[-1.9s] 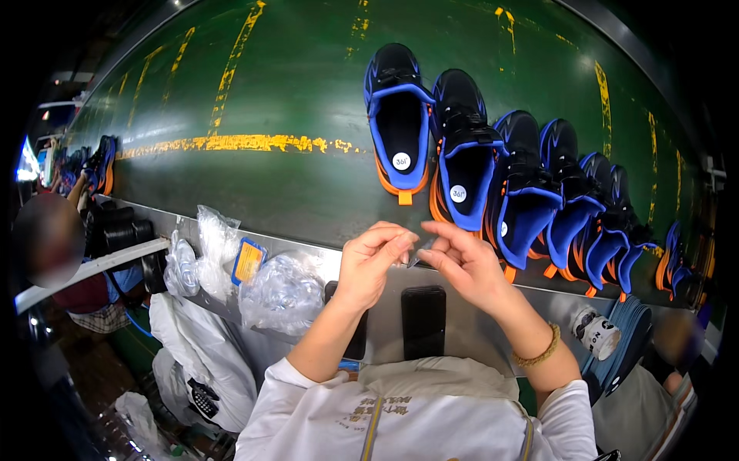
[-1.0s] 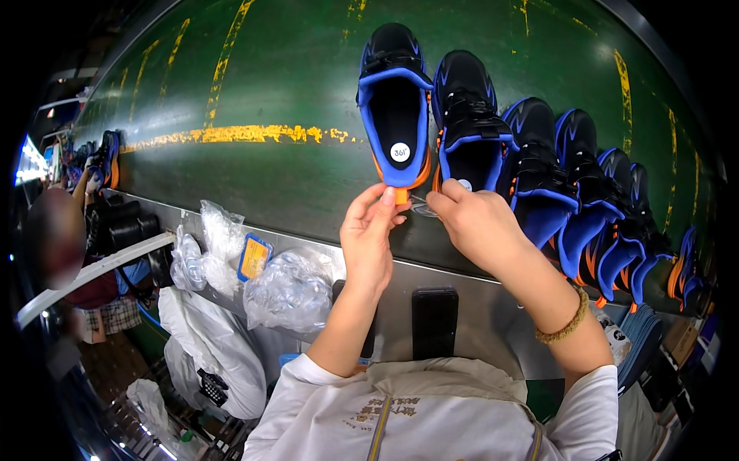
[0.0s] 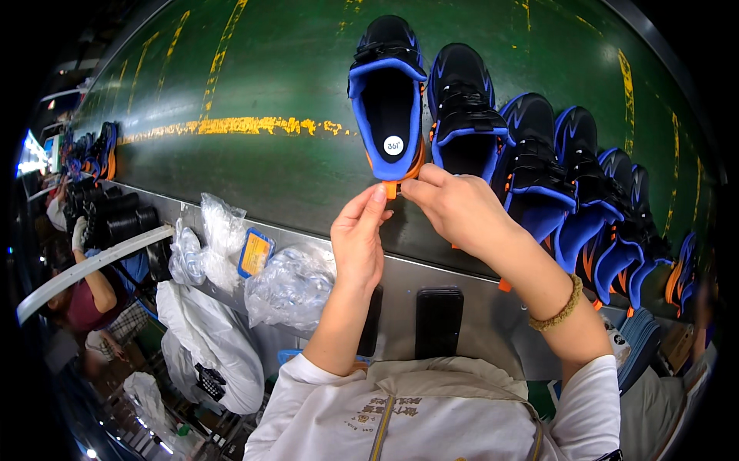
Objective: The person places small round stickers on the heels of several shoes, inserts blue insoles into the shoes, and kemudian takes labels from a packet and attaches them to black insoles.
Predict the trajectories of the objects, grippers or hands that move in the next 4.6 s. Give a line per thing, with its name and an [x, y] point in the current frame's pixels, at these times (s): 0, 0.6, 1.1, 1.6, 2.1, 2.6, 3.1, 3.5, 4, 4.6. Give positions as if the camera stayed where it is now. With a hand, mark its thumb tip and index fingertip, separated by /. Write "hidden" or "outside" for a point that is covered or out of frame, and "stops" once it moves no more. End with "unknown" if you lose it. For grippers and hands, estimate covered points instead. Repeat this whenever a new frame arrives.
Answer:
black, blue and orange sneaker: [388, 101] [382, 99] [371, 96] [362, 100] [355, 101] [309, 102] stops
blue and white hang tag: [414, 207] [409, 216] [388, 202] [365, 187] [367, 186] [353, 185] [340, 183] [330, 184] [330, 180] [330, 175]
left hand: [376, 194]/[381, 183] [368, 189]/[379, 183] [348, 189]/[354, 183] [325, 185]/[330, 176] [324, 188]/[330, 178] [343, 217]/[344, 194] [340, 220]/[341, 193] [339, 220]/[339, 197] [332, 211]/[332, 196] [326, 211]/[323, 198]
right hand: [426, 204]/[411, 190] [416, 194]/[412, 193] [379, 195]/[383, 189] [407, 237]/[388, 205] [379, 209]/[373, 194] [373, 198]/[370, 186] [364, 205]/[361, 191] [361, 207]/[353, 191] [352, 196]/[348, 191] [340, 198]/[340, 195]

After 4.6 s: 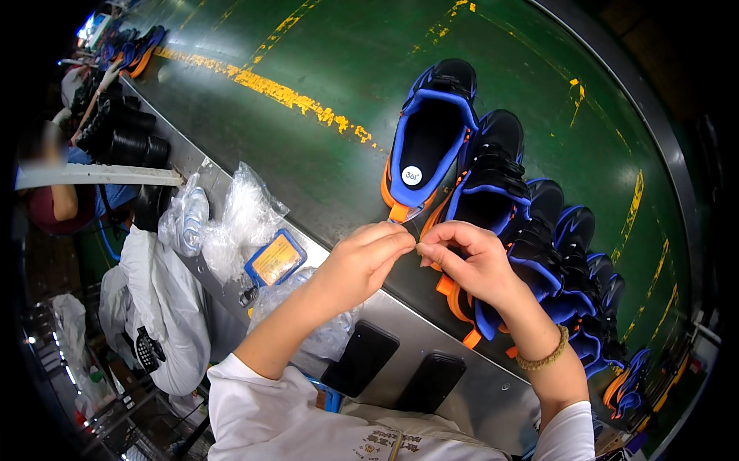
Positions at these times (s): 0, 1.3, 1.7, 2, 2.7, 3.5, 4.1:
black, blue and orange sneaker: [531, 248] [557, 281] [618, 337] stops
black, blue and orange sneaker: [570, 271] [597, 298] [618, 370] [633, 353] stops
blue and white hang tag: [412, 216] [391, 184] [391, 184] [391, 184] [391, 184] hidden hidden
left hand: [403, 252]/[408, 240] [313, 398]/[308, 398] [260, 347]/[256, 335] [311, 339]/[301, 324] [298, 367]/[303, 364] [348, 333]/[348, 327] [360, 314]/[357, 306]
right hand: [426, 248]/[424, 243] [542, 352]/[561, 341] [617, 351]/[616, 327] [337, 285]/[319, 271] [290, 240]/[280, 230] [264, 252]/[252, 243] [250, 262]/[253, 255]

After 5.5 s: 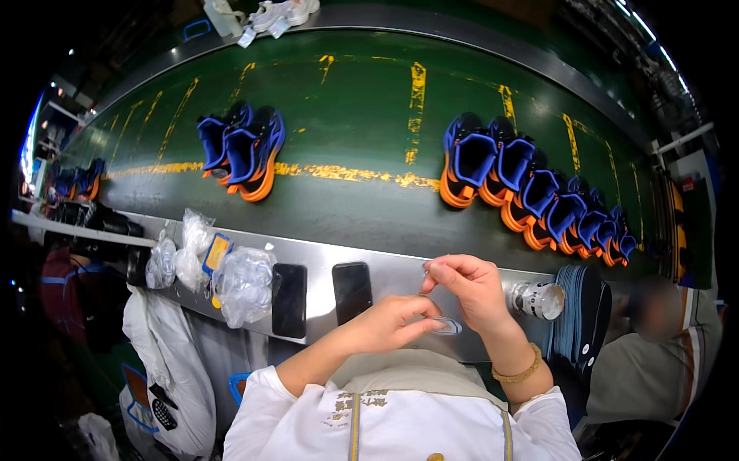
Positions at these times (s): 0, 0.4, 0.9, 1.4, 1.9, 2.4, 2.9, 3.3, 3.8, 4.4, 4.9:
black, blue and orange sneaker: [465, 161] [465, 161] [465, 161] [465, 161] [465, 161] [465, 161] [465, 161] [465, 161] [466, 158] [469, 156] [476, 150]
blue and white hang tag: [445, 326] [450, 280] [496, 302] [502, 314] [497, 308] [463, 273] [467, 230] [470, 209] [475, 204] [456, 210] [473, 185]
left hand: [434, 331]/[436, 328] [449, 272]/[457, 281] [492, 286]/[496, 305] [496, 291]/[498, 307] [500, 291]/[498, 300] [455, 276]/[459, 268] [460, 231]/[466, 223] [449, 199]/[451, 201] [448, 199]/[449, 200] [447, 199]/[447, 199] [449, 175]/[450, 180]
right hand: [439, 269]/[425, 260] [504, 278]/[506, 271] [516, 305]/[522, 295] [523, 315]/[527, 307] [513, 309]/[505, 269] [467, 278]/[465, 266] [471, 234]/[466, 232] [477, 210]/[475, 207] [478, 207]/[475, 206] [460, 210]/[456, 207] [488, 211]/[482, 204]

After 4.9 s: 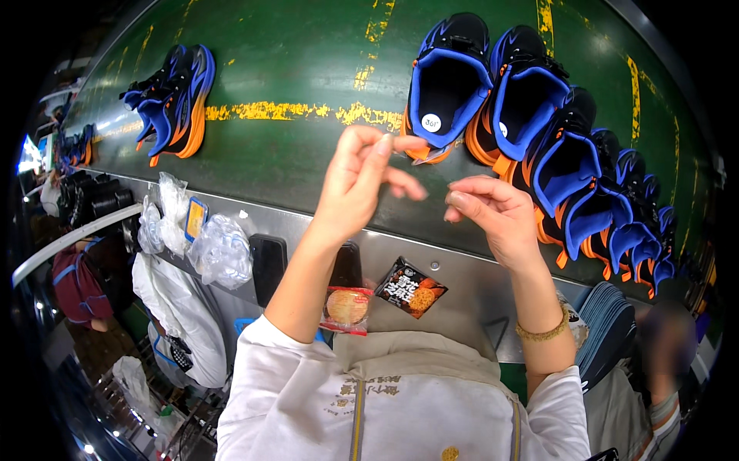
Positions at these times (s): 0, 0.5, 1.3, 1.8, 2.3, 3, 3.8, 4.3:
blue and white hang tag: [432, 157] [423, 160] [408, 151] [407, 149] [405, 148] [424, 146] [418, 160] hidden
black snack packet: [410, 288] [410, 288] [410, 288] [410, 288] [410, 288] [410, 288] [410, 288] [478, 327]
left hand: [382, 142]/[390, 145] [394, 157]/[398, 141] [406, 182]/[418, 161] [405, 183]/[423, 162] unknown
right hand: [459, 199]/[453, 181] [449, 182]/[436, 166] [431, 173]/[433, 163] [435, 175]/[435, 166] [437, 175]/[435, 165] [440, 175]/[440, 166] [422, 183]/[431, 183] [470, 333]/[475, 292]

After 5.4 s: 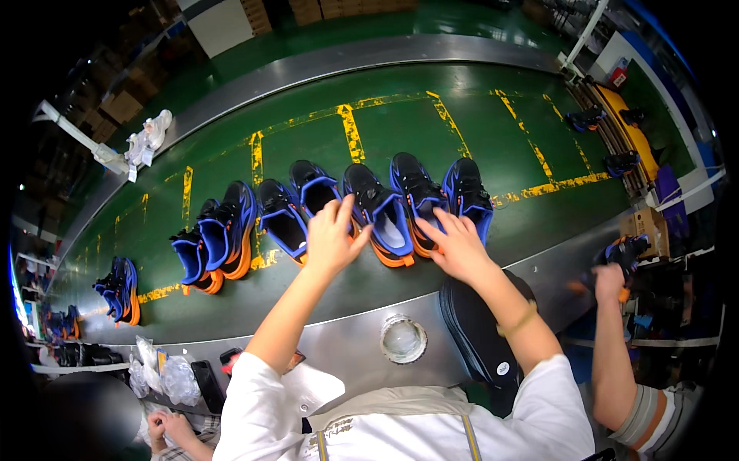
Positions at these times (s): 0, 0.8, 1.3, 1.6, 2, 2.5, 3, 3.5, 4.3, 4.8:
black, blue and orange sneaker: [379, 213] [379, 213] [379, 213] [379, 213] [379, 213] [379, 213] [378, 228] [374, 227] [381, 234] [383, 236]
red cracker packet: [231, 363] [237, 319] [302, 304] [311, 299] [302, 336] [380, 361] stops
black and blue insole: hidden [477, 326] [477, 326] [477, 326] [477, 326] [495, 315] [399, 231] [385, 224] [392, 237] [398, 242]
left hand: [362, 228]/[347, 197] [251, 313]/[234, 309] [294, 324]/[283, 312] [315, 292]/[284, 283] [315, 337]/[293, 315] [361, 338]/[352, 322] [371, 189]/[362, 190] [378, 195]/[377, 193] [384, 205]/[381, 208] [382, 209]/[380, 217]
right hand: [434, 256]/[423, 228] [488, 346]/[506, 326] [504, 333]/[521, 316] [509, 330]/[525, 313] [509, 329]/[526, 314] [514, 343]/[528, 322] [437, 258]/[442, 257] [393, 244]/[397, 239] [402, 251]/[403, 250] [404, 262]/[404, 258]

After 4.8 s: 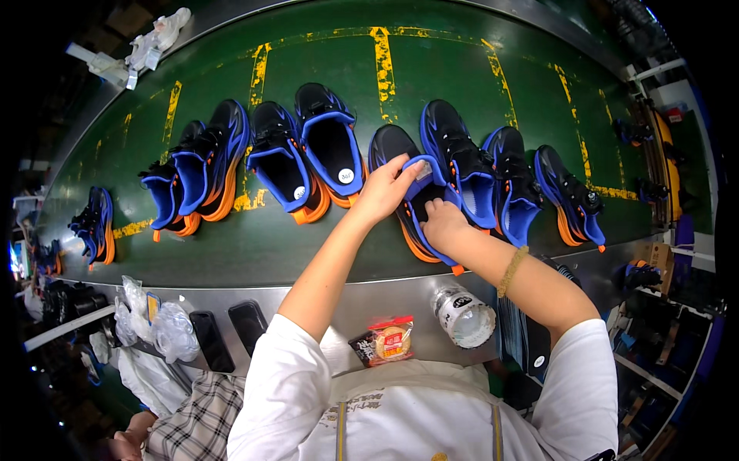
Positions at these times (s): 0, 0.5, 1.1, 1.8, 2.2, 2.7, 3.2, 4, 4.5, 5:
black, blue and orange sneaker: [411, 196] [412, 195] [407, 195] [411, 197] [413, 199] [407, 174] [403, 191] [394, 204] [412, 203] [412, 203]
black, blue and orange sneaker: [460, 165] [460, 165] [460, 165] [460, 165] [460, 165] [460, 165] [460, 165] [460, 165] [458, 176] [485, 197]
black, blue and orange sneaker: [513, 188] [513, 188] [513, 188] [513, 188] [508, 186] [526, 159] stops
black and blue insole: [425, 205] [424, 201] [424, 196] [420, 225] stops
black and blue insole: [572, 298] [572, 298] [572, 298] [572, 298] [572, 298] [572, 298] [572, 298] [572, 298] [580, 321] [583, 263]
left hand: [420, 165]/[413, 172] [433, 178]/[420, 158] [405, 164]/[389, 144] [417, 199]/[413, 184] [406, 180]/[402, 169] [421, 223]/[434, 217] [415, 224]/[417, 216] [407, 256]/[406, 255] [470, 156]/[461, 123] [455, 158]/[455, 161]
right hand: [426, 229]/[425, 223] [407, 213]/[405, 207] [419, 241]/[427, 234] [454, 284]/[454, 268] [479, 238]/[491, 213] [490, 237]/[493, 222] [441, 283]/[446, 269] [461, 283]/[461, 267] [569, 337]/[588, 311] [594, 277]/[590, 273]

